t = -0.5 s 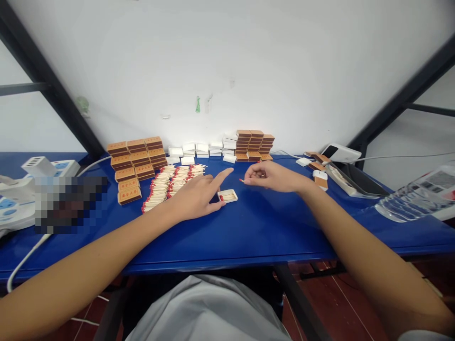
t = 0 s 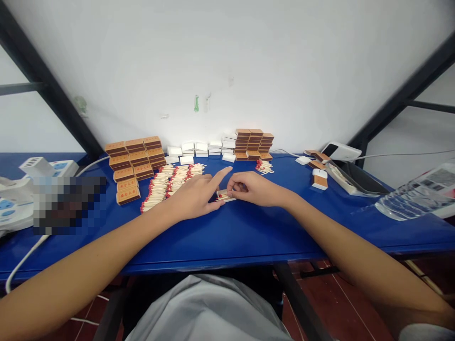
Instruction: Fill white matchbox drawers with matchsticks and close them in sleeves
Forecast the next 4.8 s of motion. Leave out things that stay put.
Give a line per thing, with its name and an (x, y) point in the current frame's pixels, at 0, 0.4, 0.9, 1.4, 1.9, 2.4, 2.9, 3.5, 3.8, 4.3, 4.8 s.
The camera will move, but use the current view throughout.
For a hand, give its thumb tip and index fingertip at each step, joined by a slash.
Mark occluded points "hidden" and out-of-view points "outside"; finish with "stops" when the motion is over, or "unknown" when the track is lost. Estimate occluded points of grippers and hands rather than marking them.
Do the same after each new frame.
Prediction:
right hand: (228, 194)/(231, 196) (224, 196)/(225, 199) (224, 199)/(229, 202) (224, 199)/(227, 200) (225, 199)/(227, 200) (230, 198)/(231, 199) (226, 197)/(226, 197) (230, 196)/(230, 198) (230, 194)/(228, 196) (227, 195)/(227, 197) (238, 178)/(239, 180)

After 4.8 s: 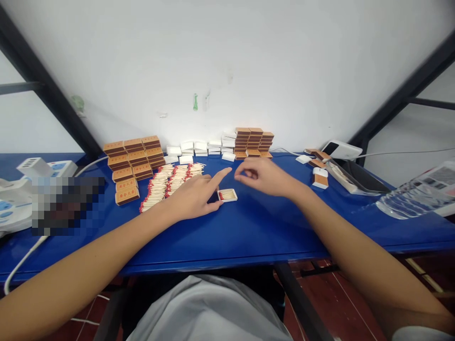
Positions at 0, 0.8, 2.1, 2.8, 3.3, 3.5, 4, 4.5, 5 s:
red-tipped matchstick: hidden (261, 172) (238, 182) hidden hidden hidden hidden hidden hidden
red-tipped matchstick: hidden hidden hidden hidden hidden hidden (259, 170) (229, 185) (224, 193)
right hand: (238, 176)/(239, 179) (259, 176)/(266, 177) (238, 183)/(243, 187) (237, 183)/(238, 183) (265, 169)/(264, 173) (263, 169)/(263, 173) (259, 171)/(263, 173) (230, 186)/(235, 189) (227, 191)/(229, 194)

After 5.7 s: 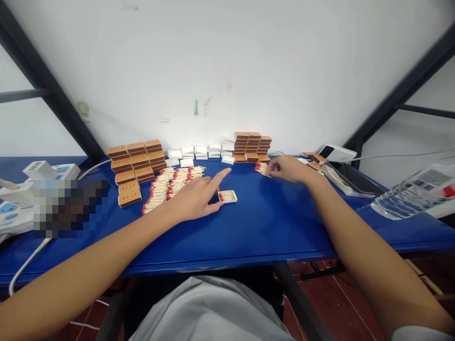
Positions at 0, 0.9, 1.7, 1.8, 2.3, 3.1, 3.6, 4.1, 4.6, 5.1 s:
red-tipped matchstick: hidden hidden hidden hidden hidden (263, 175) (243, 177) (226, 194) hidden hidden
right hand: (270, 173)/(270, 175) (257, 177)/(260, 180) (233, 186)/(236, 189) (248, 174)/(249, 177) (266, 175)/(266, 177) (265, 178)/(268, 177) (246, 178)/(248, 181) (234, 196)/(233, 198) (230, 198)/(229, 201) (229, 198)/(228, 201)

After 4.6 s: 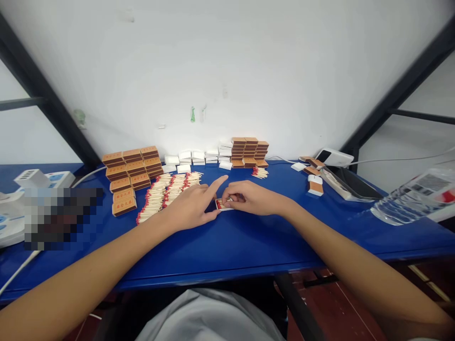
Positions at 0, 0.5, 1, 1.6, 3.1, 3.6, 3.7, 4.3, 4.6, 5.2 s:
red-tipped matchstick: hidden hidden hidden hidden (250, 179) (221, 199) (221, 199) (222, 200) hidden hidden
right hand: (227, 205)/(226, 208) (226, 205)/(225, 209) (247, 180)/(246, 183) (261, 177)/(262, 180) (251, 180)/(255, 182) (226, 201)/(228, 203) (227, 203)/(229, 204) (227, 205)/(230, 206) (223, 202)/(227, 205) (222, 204)/(231, 205)

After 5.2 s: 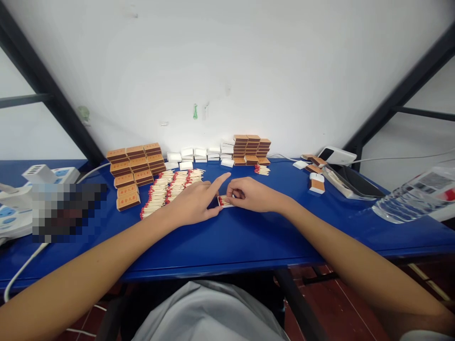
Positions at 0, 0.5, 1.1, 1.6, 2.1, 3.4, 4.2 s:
red-tipped matchstick: hidden hidden hidden hidden hidden (259, 175) (225, 194)
right hand: (224, 200)/(232, 202) (232, 201)/(229, 204) (266, 171)/(265, 173) (263, 174)/(264, 176) (263, 176)/(263, 178) (257, 177)/(261, 178) (227, 195)/(232, 196)

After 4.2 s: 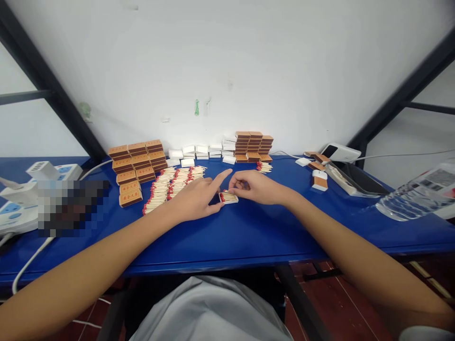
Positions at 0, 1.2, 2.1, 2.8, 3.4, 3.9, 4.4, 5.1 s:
red-tipped matchstick: hidden hidden hidden hidden hidden hidden (268, 172) (256, 174)
right hand: (229, 192)/(233, 193) (255, 170)/(257, 173) (260, 173)/(265, 174) (257, 172)/(262, 174) (261, 171)/(264, 173) (262, 171)/(266, 173) (266, 175)/(271, 176) (252, 173)/(258, 177)

